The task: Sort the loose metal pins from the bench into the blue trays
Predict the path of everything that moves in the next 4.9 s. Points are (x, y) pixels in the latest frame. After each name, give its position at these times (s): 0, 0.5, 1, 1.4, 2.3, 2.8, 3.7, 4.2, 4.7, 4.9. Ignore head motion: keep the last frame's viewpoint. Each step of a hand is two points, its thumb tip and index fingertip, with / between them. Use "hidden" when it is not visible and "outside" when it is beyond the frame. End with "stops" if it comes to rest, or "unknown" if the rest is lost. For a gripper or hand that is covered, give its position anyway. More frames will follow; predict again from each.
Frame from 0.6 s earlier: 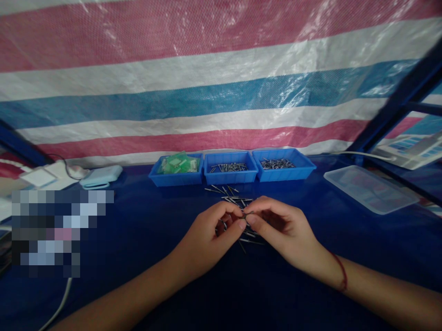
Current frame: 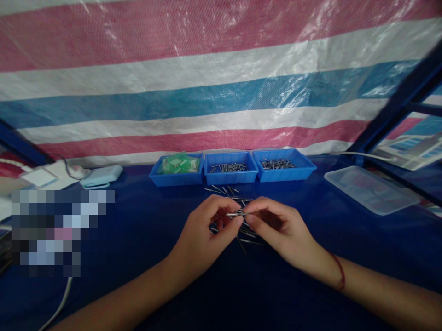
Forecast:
metal pin: hidden hidden hidden hidden hidden (219, 212) (243, 219) (237, 217) (235, 214) (268, 165)
left hand: (236, 218)/(239, 213) (239, 220)/(241, 217) (227, 206)/(231, 204) (210, 201)/(212, 202) (213, 218)/(211, 223) (217, 206)/(217, 211) (243, 223)/(245, 235) (241, 222)/(241, 222) (238, 218)/(235, 203) (233, 211)/(230, 193)
right hand: (247, 219)/(244, 218) (242, 223)/(236, 225) (284, 161)/(278, 175) (257, 184)/(257, 199) (254, 198)/(255, 214) (249, 209)/(257, 225) (248, 222)/(246, 223) (250, 219)/(246, 219) (248, 217)/(244, 221) (280, 172)/(271, 182)

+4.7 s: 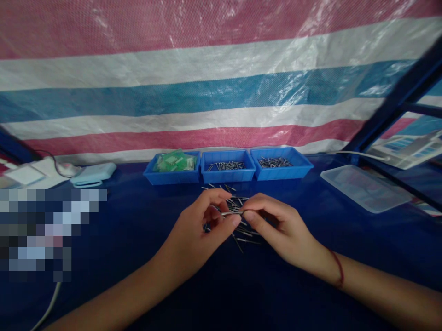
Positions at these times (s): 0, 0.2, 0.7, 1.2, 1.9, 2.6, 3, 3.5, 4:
metal pin: (232, 213) (266, 163) hidden hidden hidden hidden hidden hidden hidden
metal pin: hidden hidden hidden hidden (238, 200) (241, 216) (239, 216) (232, 211) (242, 192)
left hand: (235, 218)/(232, 202) (230, 211)/(227, 192) (215, 210)/(219, 210) (213, 219)/(222, 215) (232, 217)/(233, 221) (243, 224)/(243, 226) (238, 222)/(237, 221) (234, 216)/(232, 214) (236, 214)/(232, 202)
right hand: (246, 217)/(241, 221) (279, 170)/(269, 181) (260, 180)/(257, 196) (253, 188)/(254, 206) (247, 208)/(245, 212) (247, 219)/(246, 224) (248, 219)/(245, 220) (245, 220)/(235, 220) (255, 196)/(251, 203)

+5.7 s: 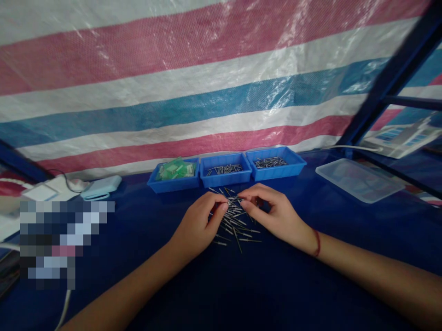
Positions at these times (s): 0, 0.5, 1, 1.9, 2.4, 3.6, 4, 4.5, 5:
metal pin: (231, 200) (244, 199) (234, 202) (238, 194) hidden hidden hidden hidden hidden
left hand: (225, 206)/(228, 208) (248, 211)/(248, 208) (231, 208)/(236, 207) (230, 209)/(231, 207) (216, 209)/(223, 212) (235, 217)/(239, 219) (241, 220)/(245, 217) (240, 216)/(243, 215) (235, 214)/(235, 210)
right hand: (243, 203)/(238, 199) (249, 204)/(245, 206) (238, 204)/(235, 203) (247, 197)/(244, 204) (266, 175)/(259, 193) (243, 213)/(238, 212) (245, 213)/(239, 218) (244, 213)/(241, 214) (241, 220)/(236, 224)

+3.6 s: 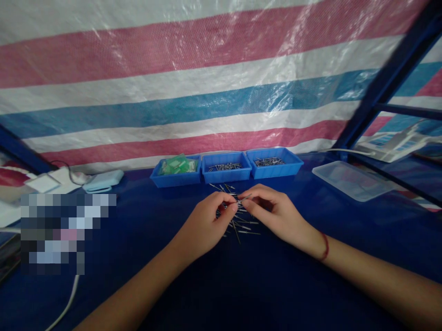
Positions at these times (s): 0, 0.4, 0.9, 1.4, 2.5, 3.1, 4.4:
metal pin: hidden hidden hidden hidden hidden (219, 207) (242, 205)
left hand: (236, 206)/(240, 209) (241, 209)/(245, 207) (241, 205)/(243, 205) (236, 202)/(236, 200) (217, 208)/(218, 211) (216, 207)/(214, 210) (246, 210)/(250, 214)
right hand: (244, 202)/(239, 202) (246, 201)/(240, 206) (245, 201)/(242, 203) (242, 207)/(237, 212) (251, 190)/(250, 204) (248, 194)/(251, 209) (246, 205)/(245, 208)

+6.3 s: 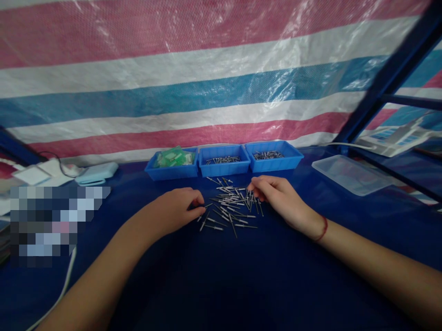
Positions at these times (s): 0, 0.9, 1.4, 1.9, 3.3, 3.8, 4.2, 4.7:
metal pin: hidden hidden hidden hidden hidden (214, 196) (238, 195) (240, 195)
left hand: (204, 208)/(203, 211) (236, 199)/(240, 203) (241, 202)/(245, 203) (237, 199)/(237, 196) (209, 216)/(201, 221) (210, 197)/(210, 202) (238, 198)/(241, 201) (242, 201)/(244, 205)
right hand: (251, 178)/(248, 193) (242, 197)/(239, 199) (242, 198)/(239, 199) (243, 198)/(243, 198) (250, 178)/(249, 193) (246, 185)/(245, 192) (242, 198)/(237, 194) (243, 198)/(240, 197)

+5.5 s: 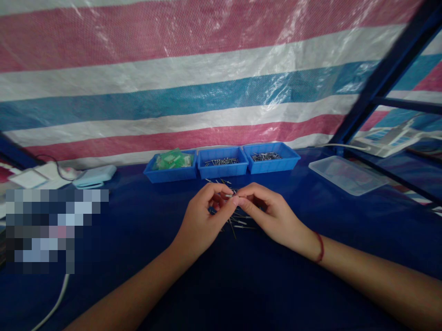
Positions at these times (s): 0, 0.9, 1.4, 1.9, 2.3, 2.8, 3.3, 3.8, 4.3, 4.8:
metal pin: hidden hidden hidden (224, 197) (235, 199) (237, 199) (234, 197) (229, 196) hidden hidden
left hand: (234, 200)/(230, 199) (205, 203)/(205, 205) (212, 221)/(205, 226) (219, 197)/(220, 202) (234, 201)/(237, 204) (237, 205)/(239, 210) (232, 201)/(233, 199) (230, 198)/(227, 184) (219, 206)/(223, 205) (216, 221)/(215, 227)
right hand: (238, 202)/(233, 202) (253, 174)/(248, 192) (246, 181)/(245, 199) (241, 195)/(246, 209) (239, 202)/(237, 203) (240, 201)/(239, 202) (241, 200)/(240, 199) (237, 201)/(234, 207) (262, 171)/(257, 176) (248, 185)/(245, 192)

